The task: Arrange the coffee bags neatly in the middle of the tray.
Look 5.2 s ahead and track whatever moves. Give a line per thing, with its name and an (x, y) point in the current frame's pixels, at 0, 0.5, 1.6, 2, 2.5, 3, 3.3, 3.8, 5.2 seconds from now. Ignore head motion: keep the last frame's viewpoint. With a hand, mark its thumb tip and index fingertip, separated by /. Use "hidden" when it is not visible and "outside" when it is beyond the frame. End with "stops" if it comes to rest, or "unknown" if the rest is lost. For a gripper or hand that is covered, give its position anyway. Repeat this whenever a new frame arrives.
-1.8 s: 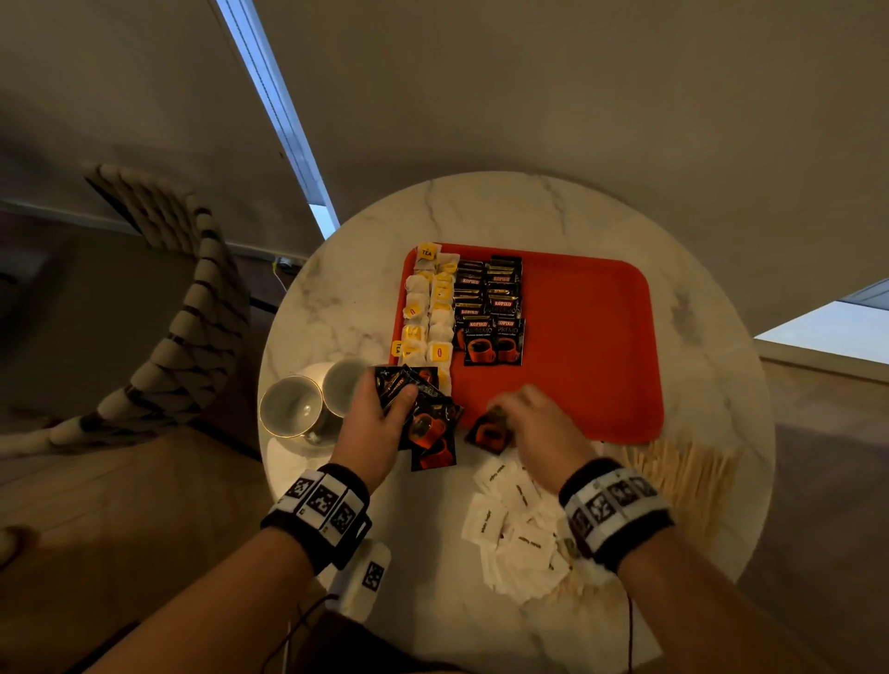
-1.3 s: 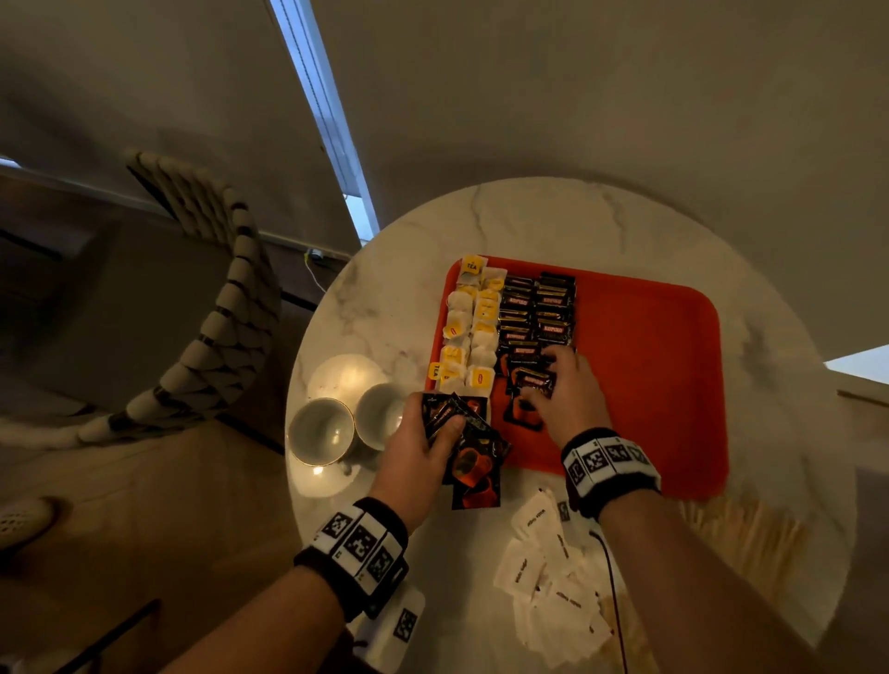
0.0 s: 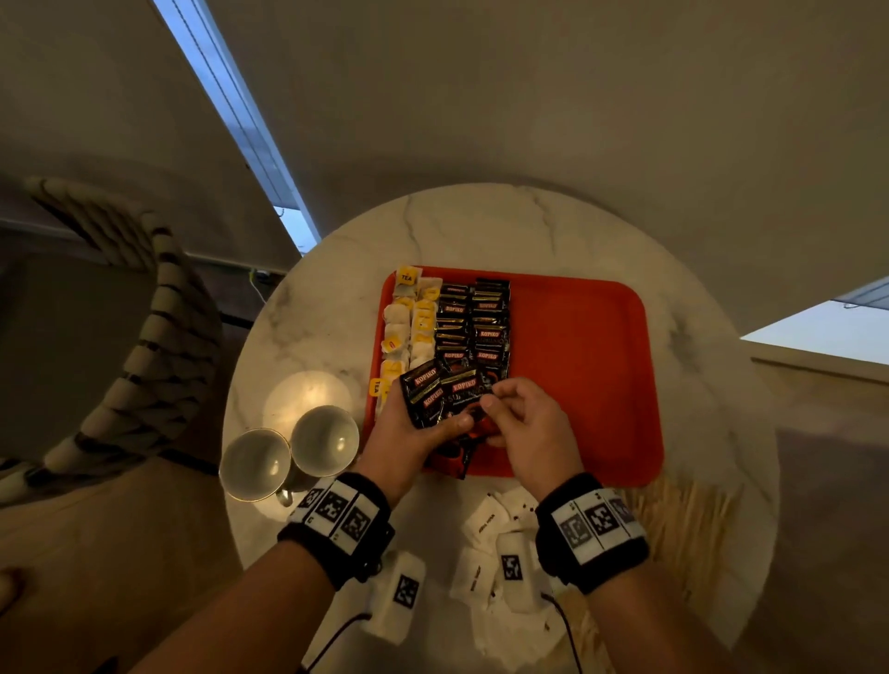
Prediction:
bunch of black coffee bags: (439, 396) (417, 372) (419, 372) (438, 390) (435, 392) (396, 368) (423, 386) (438, 400) (436, 428)
black coffee bag: (468, 391) (493, 391) (509, 402) (494, 402) hidden hidden hidden hidden hidden
black coffee bag: hidden hidden hidden hidden (483, 397) (454, 411) (455, 415) hidden hidden
black coffee bag: hidden hidden hidden hidden hidden hidden hidden (506, 398) (496, 435)
left hand: (471, 421)/(439, 370) (439, 382)/(408, 355) (408, 360)/(401, 349) (433, 377)/(426, 368) (425, 368)/(421, 354) (378, 354)/(383, 354) (405, 368)/(405, 360) (424, 382)/(416, 362) (433, 413)/(424, 393)
right hand: (488, 397)/(486, 395) (506, 389)/(513, 384) (528, 396)/(530, 389) (506, 377)/(517, 376) (495, 388)/(490, 388) (468, 404)/(474, 396) (473, 379)/(468, 382) (521, 404)/(523, 398) (504, 436)/(519, 439)

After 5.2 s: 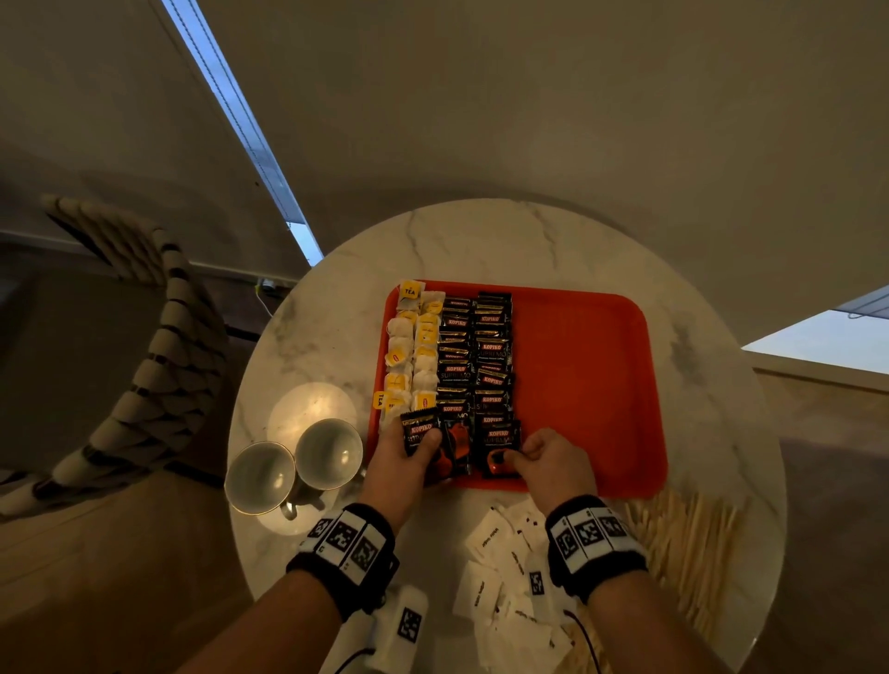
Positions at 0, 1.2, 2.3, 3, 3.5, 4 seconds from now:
bunch of black coffee bags: (439, 441) (430, 423) (455, 444) hidden hidden hidden
black coffee bag: hidden (471, 434) (491, 447) stops
left hand: (436, 426)/(427, 406) (428, 405)/(428, 388) (452, 448)/(452, 400) (482, 381)/(472, 343) (480, 375)/(469, 345) (485, 350)/(473, 316)
right hand: (507, 449)/(522, 452) (487, 433)/(485, 429) (494, 448)/(507, 432) (504, 381)/(524, 348) (501, 364)/(516, 334) (501, 333)/(511, 306)

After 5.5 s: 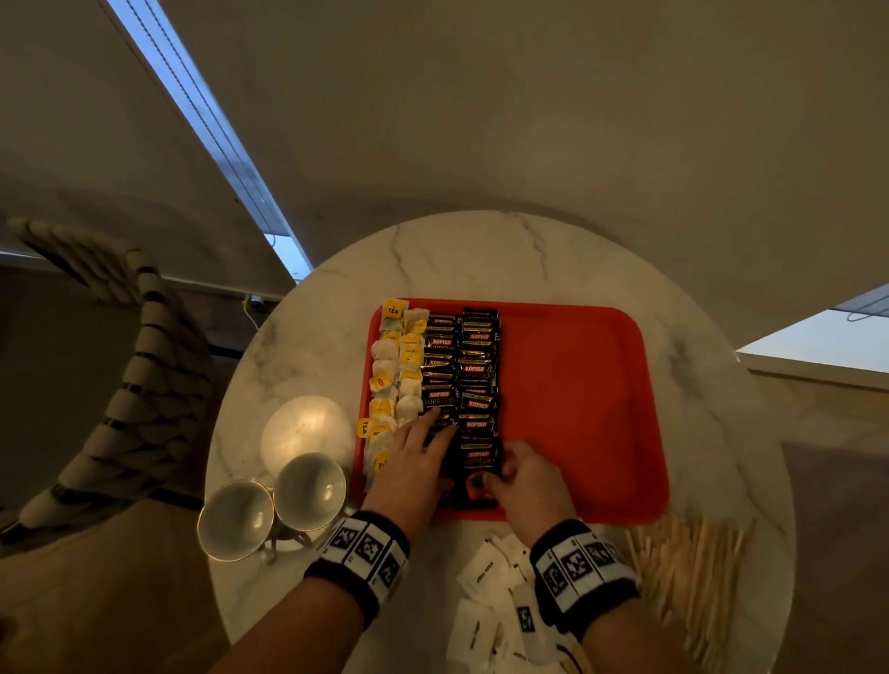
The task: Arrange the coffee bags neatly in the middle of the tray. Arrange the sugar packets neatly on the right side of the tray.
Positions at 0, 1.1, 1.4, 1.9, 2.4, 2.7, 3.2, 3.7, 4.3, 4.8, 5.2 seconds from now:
bunch of white sugar packets: hidden (493, 564) (465, 582) (523, 543) (534, 513) (524, 497) (502, 458) (475, 427) (477, 412) (476, 412) (484, 412)
white sugar packet: hidden hidden hidden hidden (560, 506) (649, 455) (595, 338) (522, 334) (519, 330) stops
left hand: (451, 474)/(453, 416) (483, 584)/(483, 558) (461, 565)/(466, 552) (506, 496)/(530, 502) (537, 482)/(537, 480) (522, 465)/(520, 464) (499, 426)/(497, 429) (467, 396)/(467, 397) (465, 396)/(468, 385) (466, 391)/(465, 385) (476, 381)/(478, 390)
right hand: (485, 472)/(491, 448) (543, 571)/(545, 568) (548, 558)/(542, 548) (539, 512)/(540, 510) (566, 479)/(563, 479) (661, 422)/(655, 424) (616, 338)/(612, 325) (537, 340)/(542, 322) (518, 365)/(514, 335) (524, 342)/(519, 343) (510, 386)/(508, 382)

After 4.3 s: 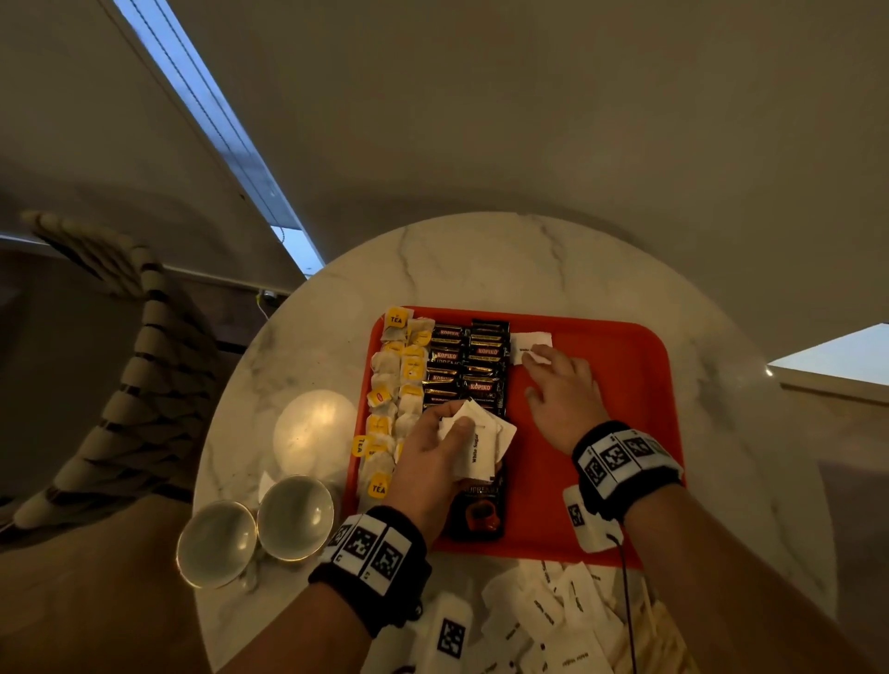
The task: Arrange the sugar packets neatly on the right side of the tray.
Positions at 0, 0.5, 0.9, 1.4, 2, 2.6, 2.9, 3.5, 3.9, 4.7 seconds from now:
bunch of white sugar packets: (479, 439) (478, 439) (487, 440) (480, 438) (487, 429) (483, 434) (483, 436) (498, 440) (496, 451) (506, 427)
white sugar packet: hidden hidden (514, 414) (571, 369) (566, 346) stops
white sugar packet: hidden hidden hidden hidden hidden (523, 408) (556, 401) (540, 373) (529, 361) (536, 356)
left hand: (467, 421)/(471, 408) (468, 416)/(467, 408) (478, 407)/(481, 415) (466, 405)/(468, 412) (469, 404)/(479, 404) (483, 409)/(480, 408) (479, 404)/(476, 401) (500, 405)/(498, 405) (484, 417)/(490, 417) (515, 402)/(504, 395)
right hand: (528, 385)/(525, 350) (535, 365)/(529, 364) (517, 413)/(514, 409) (587, 368)/(601, 345) (560, 372)/(560, 341) (535, 392)/(532, 388) (554, 383)/(537, 370) (565, 377)/(563, 367) (550, 365)/(553, 352) (542, 407)/(527, 391)

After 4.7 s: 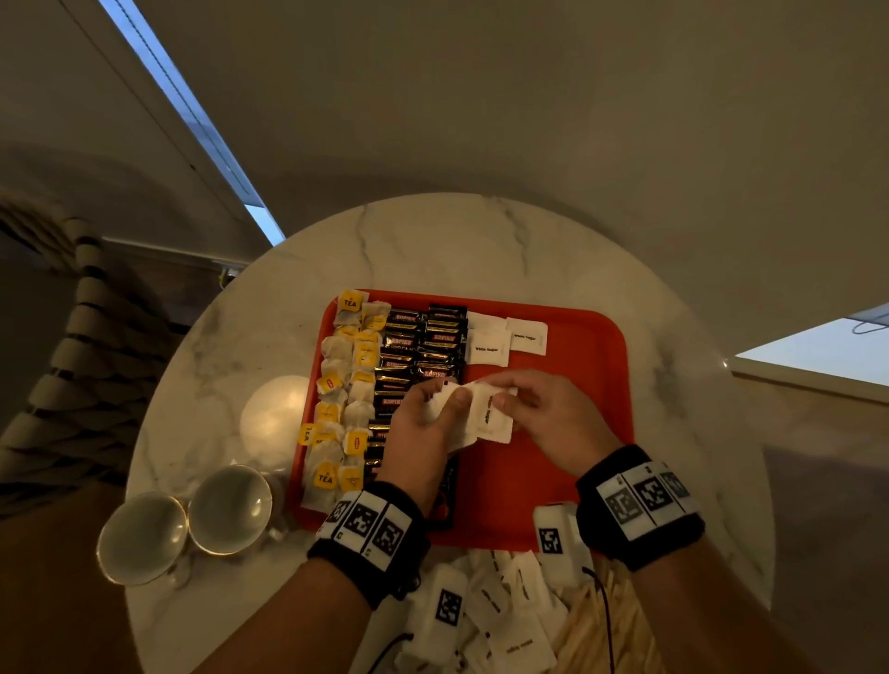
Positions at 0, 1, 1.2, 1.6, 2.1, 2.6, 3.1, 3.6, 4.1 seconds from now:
bunch of white sugar packets: (457, 416) (465, 424) (465, 422) (465, 423) (458, 423) (444, 433) (461, 430) (482, 453) hidden
white sugar packet: (492, 413) (529, 350) stops
white sugar packet: hidden hidden hidden (490, 404) (493, 405) (494, 370) (488, 364) stops
white sugar packet: hidden hidden hidden hidden hidden hidden (471, 407) (518, 434) (535, 375)
left hand: (466, 391)/(457, 383) (469, 402)/(454, 392) (468, 399)/(454, 392) (465, 392)/(463, 388) (476, 404)/(458, 391) (452, 411)/(437, 402) (455, 412)/(459, 391) (508, 412)/(508, 409) (465, 415)/(472, 394)
right hand: (494, 396)/(479, 379) (534, 363)/(541, 330) (531, 369)/(527, 345) (493, 399)/(493, 382) (490, 412)/(498, 386) (519, 367)/(513, 353) (488, 392)/(486, 387) (512, 397)/(510, 384) (557, 374)/(561, 357)

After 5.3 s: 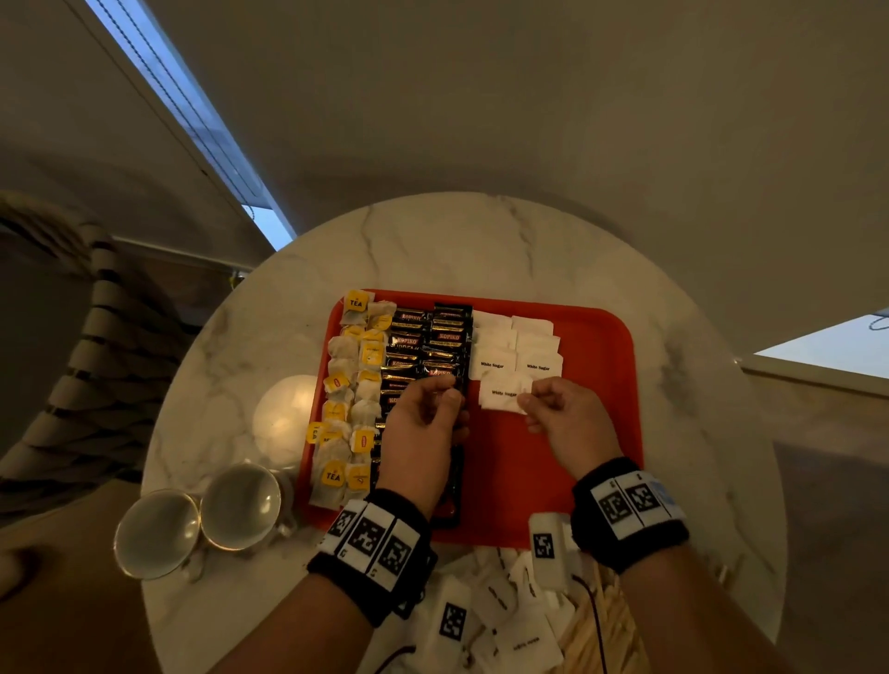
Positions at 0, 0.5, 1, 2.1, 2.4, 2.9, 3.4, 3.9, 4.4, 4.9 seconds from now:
bunch of white sugar packets: hidden hidden (493, 589) (497, 574) (483, 553) (481, 510) (460, 501) (463, 490) (451, 465) (462, 462)
white sugar packet: hidden hidden hidden (539, 606) (545, 583) (575, 471) (546, 395) (538, 385) (538, 397) (538, 397)
left hand: (448, 390)/(454, 380) (461, 508)/(468, 503) (484, 607)/(457, 532) (506, 591)/(508, 559) (500, 576)/(506, 541) (494, 519)/(490, 499) (471, 509)/(467, 482) (473, 497)/(470, 476) (466, 472)/(459, 448) (474, 455)/(463, 447)
right hand: (523, 395)/(524, 388) (509, 435)/(520, 438) (515, 591)/(531, 549) (507, 600)/(511, 580) (538, 568)/(545, 548) (585, 470)/(576, 460) (559, 396)/(569, 386) (498, 407)/(489, 391) (475, 427)/(467, 421) (488, 461)/(484, 435)

